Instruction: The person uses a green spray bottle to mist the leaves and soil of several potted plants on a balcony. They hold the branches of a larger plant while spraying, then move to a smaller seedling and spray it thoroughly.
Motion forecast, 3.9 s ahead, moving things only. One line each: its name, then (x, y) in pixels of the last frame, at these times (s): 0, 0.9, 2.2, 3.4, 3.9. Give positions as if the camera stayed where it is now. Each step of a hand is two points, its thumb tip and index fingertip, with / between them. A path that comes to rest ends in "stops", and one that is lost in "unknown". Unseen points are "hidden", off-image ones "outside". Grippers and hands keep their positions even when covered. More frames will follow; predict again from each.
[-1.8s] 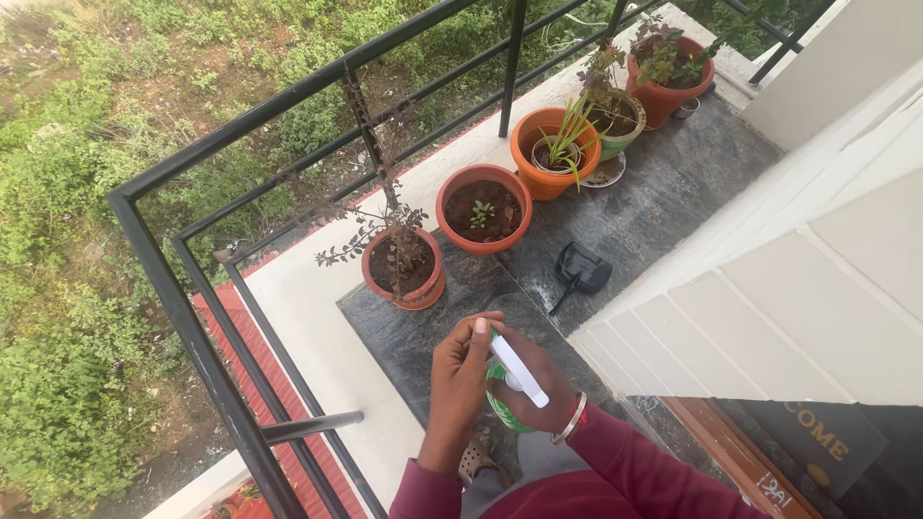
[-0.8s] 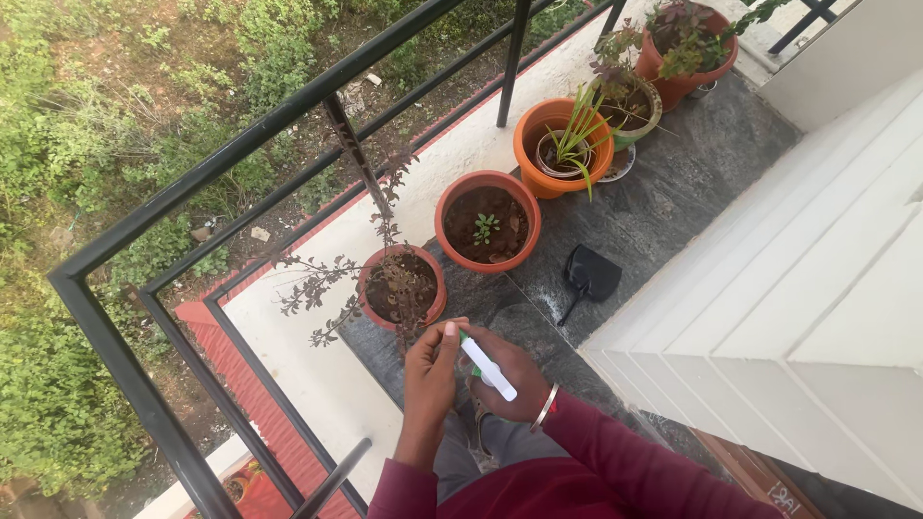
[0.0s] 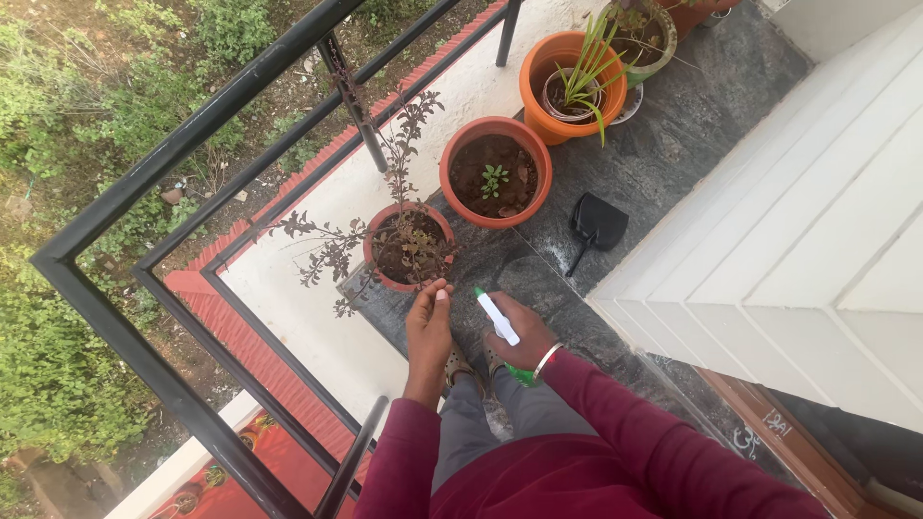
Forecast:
right hand: (491, 335)/(486, 296) (487, 332)/(483, 306) (486, 337)/(483, 318) (486, 330)/(485, 311) (481, 330)/(478, 307)

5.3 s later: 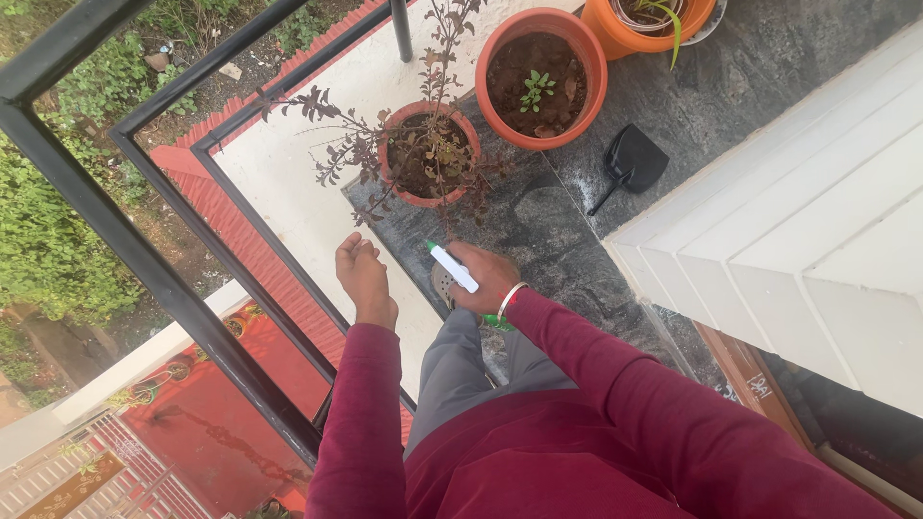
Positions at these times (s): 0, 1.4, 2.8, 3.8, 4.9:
green spray bottle with white trigger head: (475, 291) (473, 288) (522, 280) (549, 276) (539, 261)
left hand: (367, 245)/(362, 234) (362, 238)/(360, 226) (445, 224)/(442, 214) (464, 221)/(459, 212) (470, 215)/(463, 213)
right hand: (455, 285)/(452, 261) (454, 282)/(448, 254) (508, 276)/(498, 251) (534, 269)/(523, 250) (523, 251)/(514, 235)

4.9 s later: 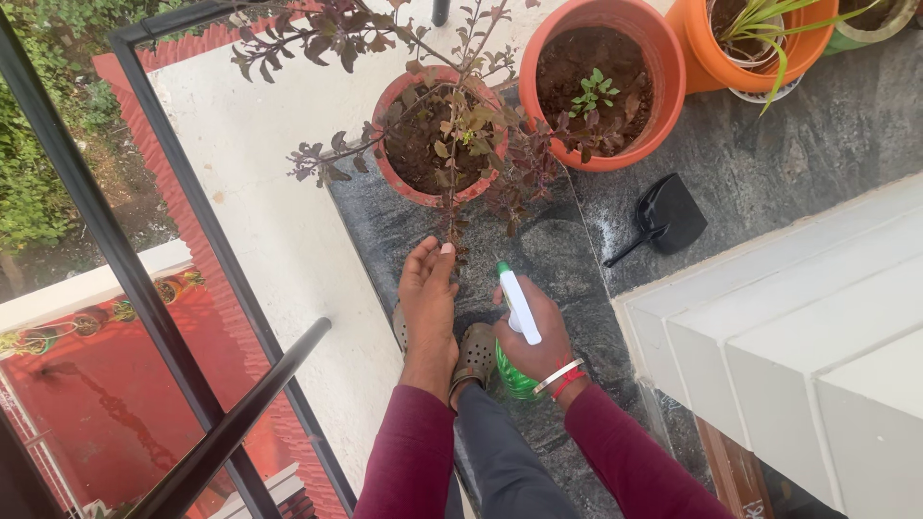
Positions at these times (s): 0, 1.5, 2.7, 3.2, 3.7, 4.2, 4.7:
green spray bottle with white trigger head: (519, 343) (569, 366) (586, 344) (589, 326) (561, 368) (464, 361) (467, 340)
left hand: (446, 248)/(438, 240) (461, 276)/(466, 268) (515, 218)/(497, 209) (498, 221)/(487, 214) (458, 215)/(452, 205) (318, 196)/(323, 183) (245, 131)/(248, 100)
right hand: (502, 322)/(498, 296) (551, 346)/(552, 307) (561, 319)/(553, 282) (563, 299)/(551, 264) (538, 346)/(525, 287) (439, 342)/(420, 301) (441, 329)/(434, 271)

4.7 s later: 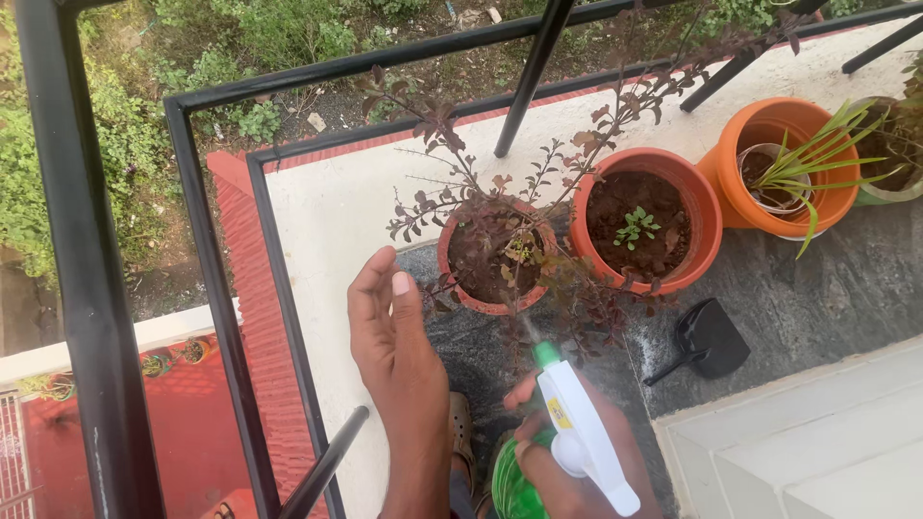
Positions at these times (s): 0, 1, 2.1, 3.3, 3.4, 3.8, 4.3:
green spray bottle with white trigger head: (552, 460) (519, 438) (495, 425) (531, 426) (528, 423) (529, 426) (543, 435)
left hand: (400, 279)/(393, 250) (417, 275)/(418, 242) (395, 274)/(397, 246) (424, 247)/(423, 216) (421, 250)/(423, 215) (417, 255)/(406, 223) (441, 290)/(432, 258)
right hand: (529, 448)/(518, 392) (500, 425)/(484, 364) (479, 414)/(467, 354) (508, 404)/(509, 356) (512, 406)/(504, 351) (512, 412)/(506, 358) (521, 413)/(515, 377)

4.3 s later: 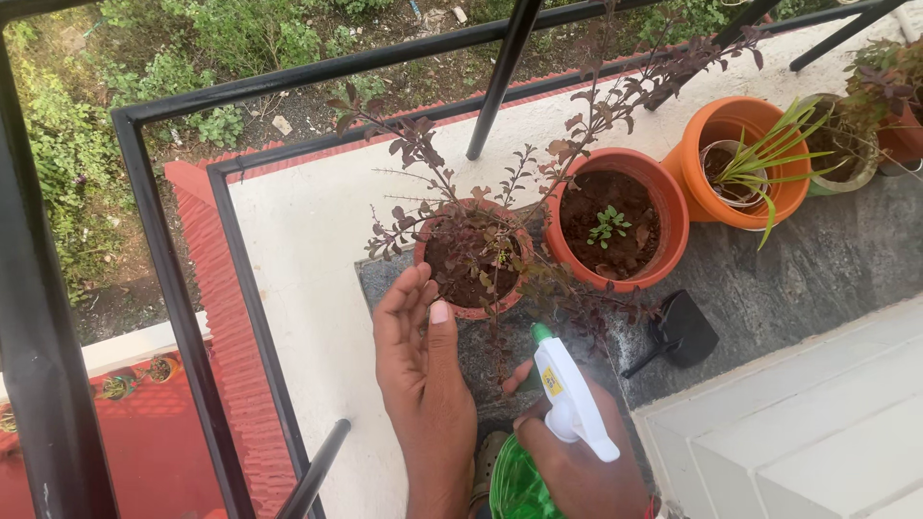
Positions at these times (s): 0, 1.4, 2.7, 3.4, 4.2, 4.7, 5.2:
green spray bottle with white trigger head: (545, 444) (553, 460) (550, 478) (543, 467) (555, 473) (617, 516) (560, 494)
left hand: (434, 306)/(422, 272) (492, 325)/(481, 289) (484, 334)/(475, 306) (493, 341)/(485, 311) (510, 342)/(507, 315) (520, 344)/(515, 316) (512, 348)/(510, 323)
right hand: (522, 423)/(513, 387) (533, 438)/(523, 384) (536, 453)/(521, 415) (521, 436)/(515, 399) (531, 431)/(525, 403) (597, 485)/(590, 443) (538, 464)/(542, 415)

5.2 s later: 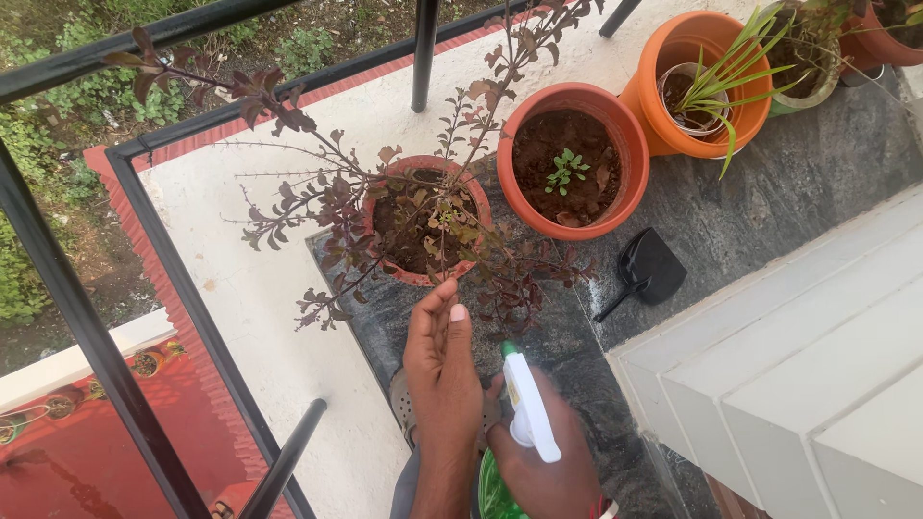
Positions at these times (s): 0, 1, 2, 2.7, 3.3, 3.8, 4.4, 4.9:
green spray bottle with white trigger head: (518, 450) (524, 451) (530, 461) (574, 452) (594, 445) (618, 384) (703, 220) (635, 203)
left hand: (456, 312)/(456, 287) (436, 329)/(439, 314) (445, 337)/(447, 323) (487, 307)/(483, 275) (512, 276)/(510, 246) (512, 240)/(501, 213) (553, 108)/(532, 80) (553, 107)/(537, 92)
right hand: (494, 424)/(497, 375) (497, 437)/(494, 414) (511, 445)/(502, 407) (551, 423)/(543, 379) (573, 422)/(567, 379) (599, 377)/(573, 332) (671, 204)/(661, 151) (603, 188)/(585, 146)

